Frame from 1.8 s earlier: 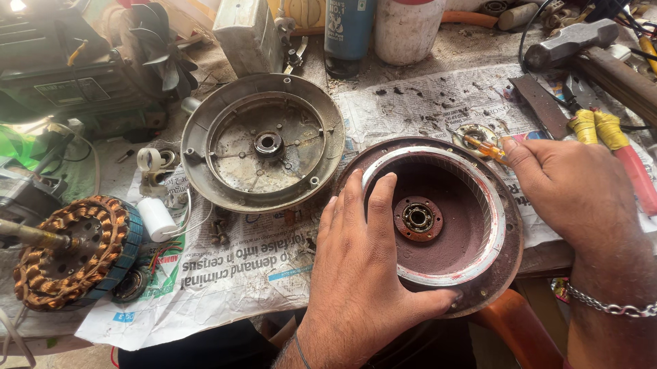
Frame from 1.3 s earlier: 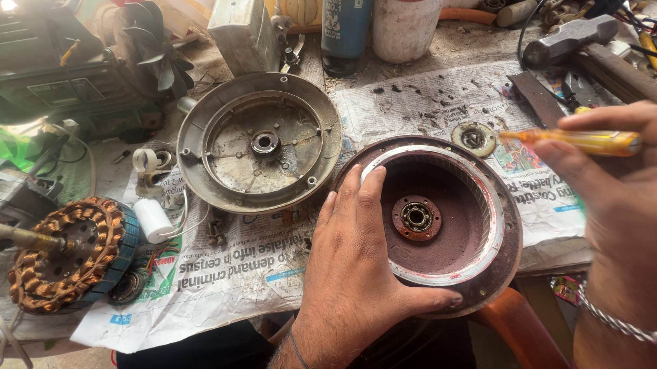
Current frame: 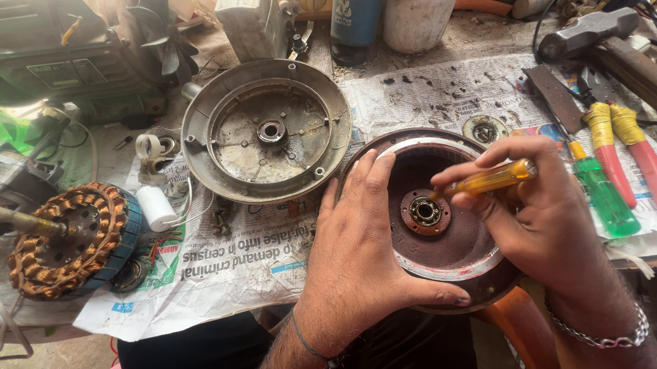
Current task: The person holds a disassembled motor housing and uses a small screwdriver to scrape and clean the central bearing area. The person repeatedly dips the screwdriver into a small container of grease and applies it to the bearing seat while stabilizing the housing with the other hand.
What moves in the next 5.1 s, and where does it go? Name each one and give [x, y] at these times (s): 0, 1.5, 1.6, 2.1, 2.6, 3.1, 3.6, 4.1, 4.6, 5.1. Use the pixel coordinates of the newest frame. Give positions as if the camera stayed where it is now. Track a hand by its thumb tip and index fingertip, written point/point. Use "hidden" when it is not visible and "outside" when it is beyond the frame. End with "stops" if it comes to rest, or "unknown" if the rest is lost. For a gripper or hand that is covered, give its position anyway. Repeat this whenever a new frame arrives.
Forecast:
small yellow-handled screwdriver: [480, 182] [540, 133] [538, 137] [559, 150] [550, 166] [560, 171] [551, 166] [591, 161] [517, 189] [516, 206]
right hand: [467, 195]/[487, 156] [557, 165]/[533, 148] [560, 171]/[535, 158] [568, 155]/[570, 136] [539, 186]/[546, 157] [552, 182]/[551, 152] [548, 179]/[571, 169] [589, 185]/[599, 152] [497, 205]/[537, 155] [493, 223]/[521, 164]

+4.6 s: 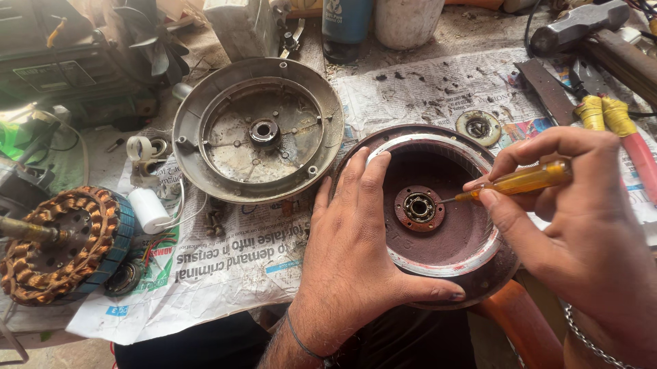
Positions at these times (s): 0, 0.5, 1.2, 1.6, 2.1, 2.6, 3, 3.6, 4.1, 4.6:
small yellow-handled screwdriver: [510, 183] [509, 201] [511, 181] [500, 168] [491, 179] [485, 171] [476, 186] [452, 190] [430, 168] [447, 180]
right hand: [491, 200]/[530, 149] [487, 218]/[514, 158] [493, 200]/[524, 145] [481, 185]/[510, 116] [462, 193]/[495, 135] [461, 186]/[496, 135] [456, 197]/[481, 150] [438, 202]/[459, 165] [429, 175]/[425, 150] [436, 190]/[441, 157]

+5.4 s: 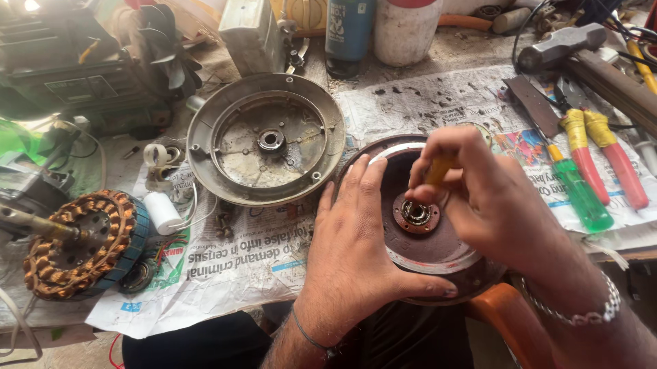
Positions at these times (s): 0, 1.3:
small yellow-handled screwdriver: [435, 174] [521, 174]
left hand: [451, 293]/[374, 157] [429, 291]/[352, 155]
right hand: [443, 185]/[437, 157] [512, 182]/[521, 169]

